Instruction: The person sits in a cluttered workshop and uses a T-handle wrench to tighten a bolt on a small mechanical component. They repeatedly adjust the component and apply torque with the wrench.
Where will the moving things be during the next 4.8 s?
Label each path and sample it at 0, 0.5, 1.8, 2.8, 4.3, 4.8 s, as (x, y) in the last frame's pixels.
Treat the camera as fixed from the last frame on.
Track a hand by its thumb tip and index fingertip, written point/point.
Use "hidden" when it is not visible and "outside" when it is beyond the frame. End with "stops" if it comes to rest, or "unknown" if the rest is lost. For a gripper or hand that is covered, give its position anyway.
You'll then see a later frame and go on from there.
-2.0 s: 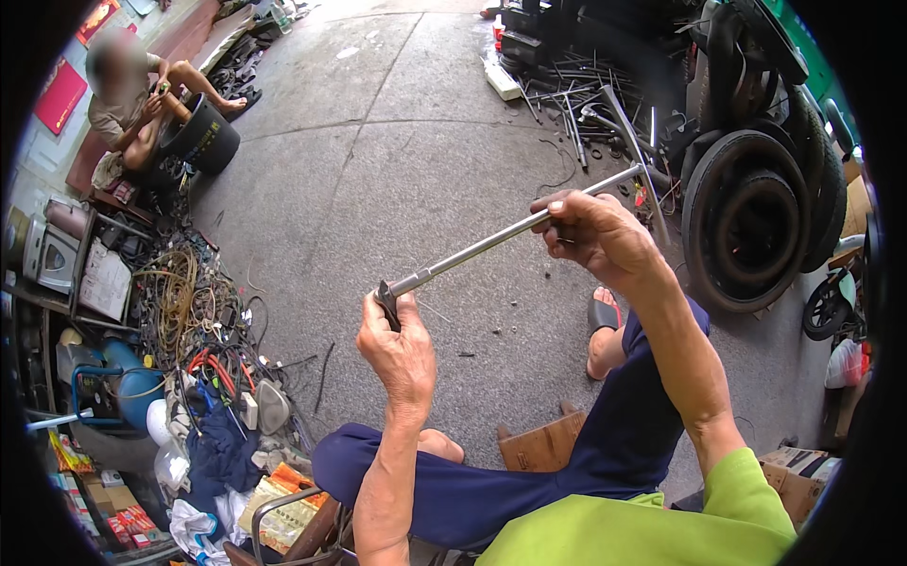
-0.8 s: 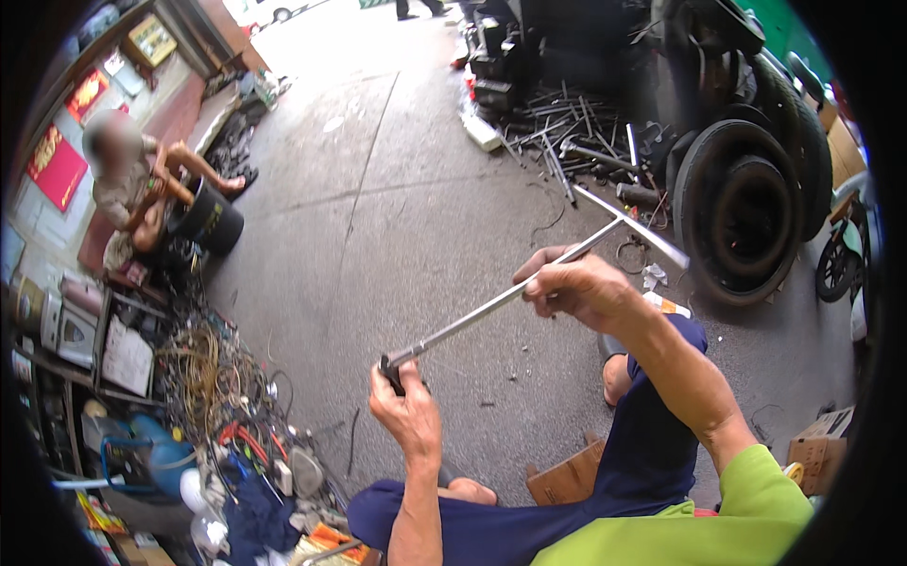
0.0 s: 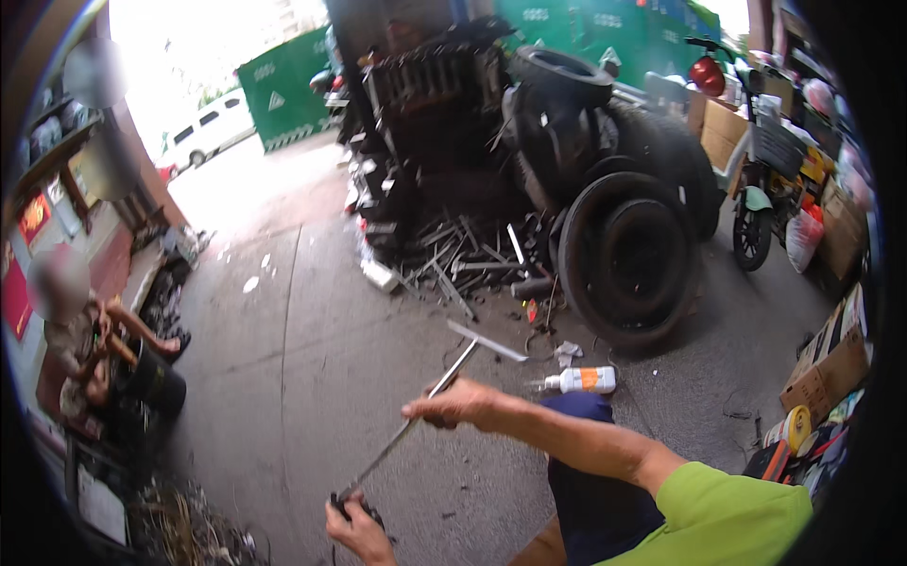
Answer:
right hand: (402, 410)/(429, 419) (414, 418)/(418, 407) (420, 380)/(432, 400) (423, 381)/(432, 401) (424, 377)/(427, 394) (413, 391)/(432, 412)

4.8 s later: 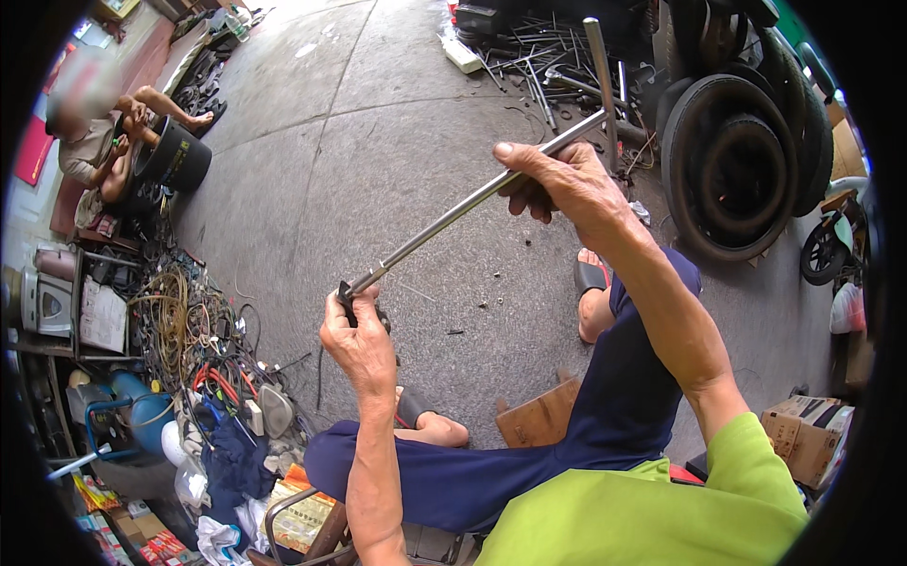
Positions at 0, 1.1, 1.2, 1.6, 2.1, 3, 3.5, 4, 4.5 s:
steel T-handle socket wrench: (482, 194) (511, 190) (513, 203) (529, 233) (542, 277) (520, 369) (527, 365) (533, 380) (533, 380)
black disc horn with bracket: (353, 304) (372, 307) (374, 310) (390, 326) (381, 338) (377, 361) (391, 359) (406, 392) hidden
small open-end spanner: hidden hidden hidden (382, 347) (372, 362) (374, 380) (388, 381) hidden hidden
left hand: (361, 284)/(370, 289) (372, 287)/(382, 291) (370, 287)/(383, 291) (349, 286)/(376, 289) (331, 296)/(358, 297) (335, 320)/(358, 322) (352, 319)/(375, 320) (375, 365)/(400, 365) (382, 388)/(411, 383)
right hand: (502, 149)/(512, 191) (554, 123)/(529, 153) (551, 125)/(542, 157) (529, 132)/(531, 175) (520, 281)/(535, 293) (520, 383)/(523, 376) (529, 371)/(529, 367) (457, 301)/(451, 287) (446, 287)/(445, 283)

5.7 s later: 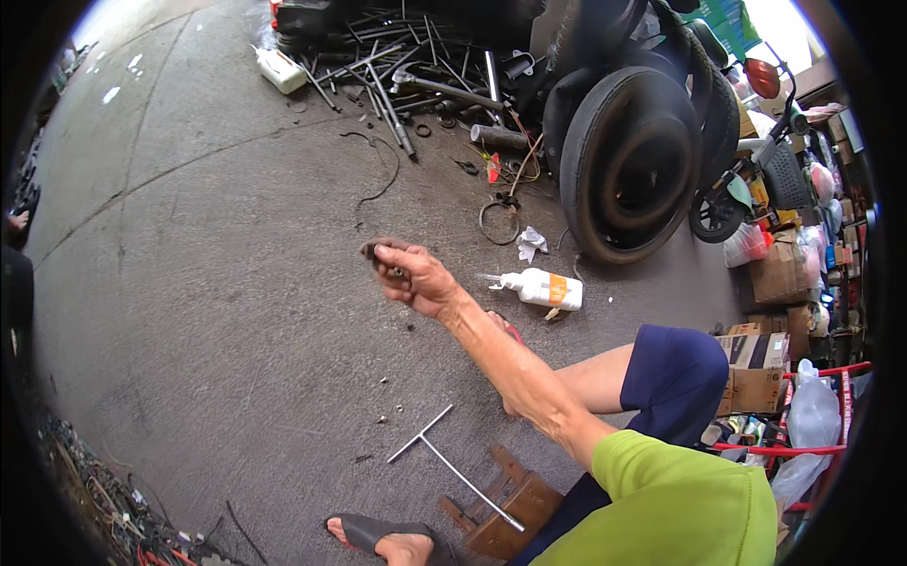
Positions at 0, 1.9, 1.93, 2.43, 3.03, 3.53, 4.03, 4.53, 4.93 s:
dark hex sleeve nut: (368, 252) hidden hidden outside outside outside outside outside outside
right hand: (381, 250)/(367, 253) outside outside outside outside outside outside outside outside

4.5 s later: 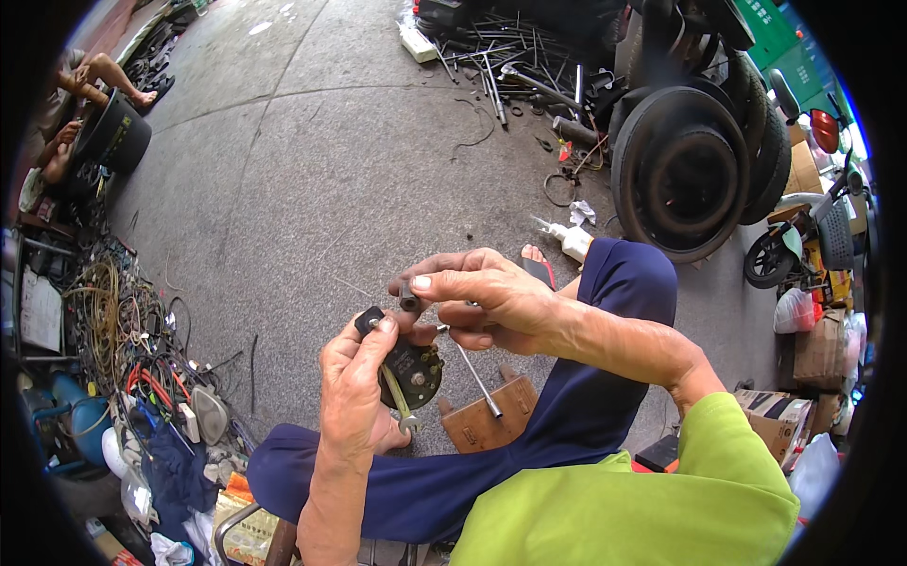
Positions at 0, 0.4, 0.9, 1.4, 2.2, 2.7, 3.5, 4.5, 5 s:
black disc horn with bracket: (407, 366) (397, 365) (399, 358) (408, 371) (405, 366) (398, 358) (391, 390) (336, 381) (358, 345)
small open-end spanner: (397, 395) (397, 399) (405, 407) (413, 401) (408, 406) (403, 391) (392, 425) (334, 415) (377, 386)
dark hex sleeve nut: (410, 299) (388, 327) hidden hidden hidden (407, 318) (397, 365) hidden hidden
left hand: (389, 322)/(410, 318) (392, 328)/(405, 326) (408, 334)/(406, 328) (421, 345)/(417, 329) (414, 340)/(415, 332) (401, 325)/(405, 317) (402, 378)/(400, 360) (306, 342)/(325, 339) (319, 297)/(346, 307)
right hand: (419, 281)/(400, 292) (405, 343)/(394, 313) (403, 352)/(427, 328) (405, 350)/(432, 328) (398, 349)/(430, 329) (411, 333)/(430, 311) (409, 360)/(414, 381) (438, 337)/(453, 335) (463, 331)/(468, 338)

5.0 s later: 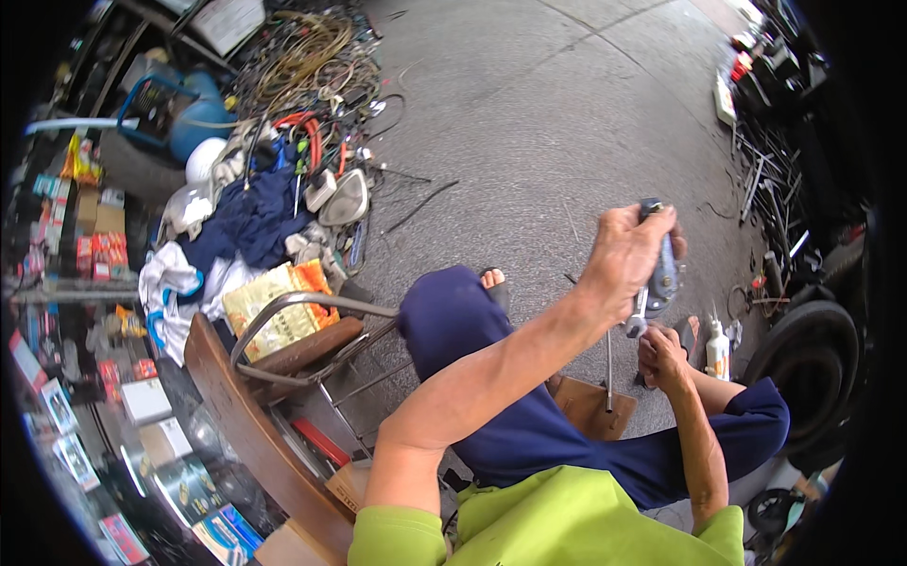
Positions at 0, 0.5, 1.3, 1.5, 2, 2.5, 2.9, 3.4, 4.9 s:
black disc horn with bracket: (659, 265) (658, 263) (647, 324) (637, 325) (640, 331) (637, 335) (627, 325) (631, 324) (620, 287)
small open-end spanner: (639, 304) (641, 306) hidden hidden hidden (628, 330) (622, 328) (624, 324) (611, 304)
left hand: (672, 210)/(677, 234) (674, 206)/(680, 233) (678, 309)/(654, 305) (669, 307)/(659, 299) (668, 315)/(660, 306) (661, 302)/(658, 293) (655, 299)/(653, 283) (664, 288)/(654, 280) (623, 259)/(618, 270)
right hand: (643, 328)/(637, 336) (652, 344)/(633, 344) (683, 290)/(664, 303) (673, 297)/(678, 295) (652, 308)/(655, 309) (669, 298)/(680, 299) (660, 300)/(669, 297) (661, 302)/(663, 301) (619, 306)/(628, 306)

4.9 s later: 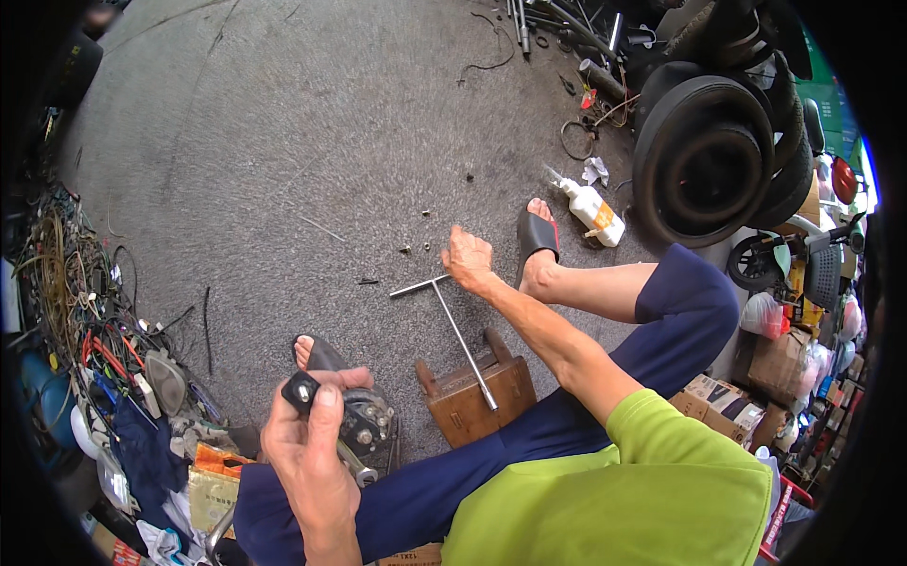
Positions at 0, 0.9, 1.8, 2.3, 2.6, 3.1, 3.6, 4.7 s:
black disc horn with bracket: (354, 419) (366, 403) (381, 381) (397, 381) (391, 379) (388, 376) (406, 358) (384, 355)
small silver nut: hidden hidden (438, 390) (431, 383) (428, 393) (421, 380) (433, 367) hidden
left hand: (329, 388)/(344, 382) (372, 378)/(376, 369) (413, 369)/(397, 359) (434, 365)/(418, 346) (416, 365)/(404, 347) (410, 364)/(392, 344) (414, 362)/(392, 344) (406, 361)/(381, 349)
right hand: (444, 252)/(454, 244) (447, 208)/(442, 209) (456, 385)/(433, 377) (443, 395)/(411, 372) (444, 404)/(415, 381) (436, 390)/(411, 362) (437, 386)/(423, 354) (431, 392)/(436, 360)

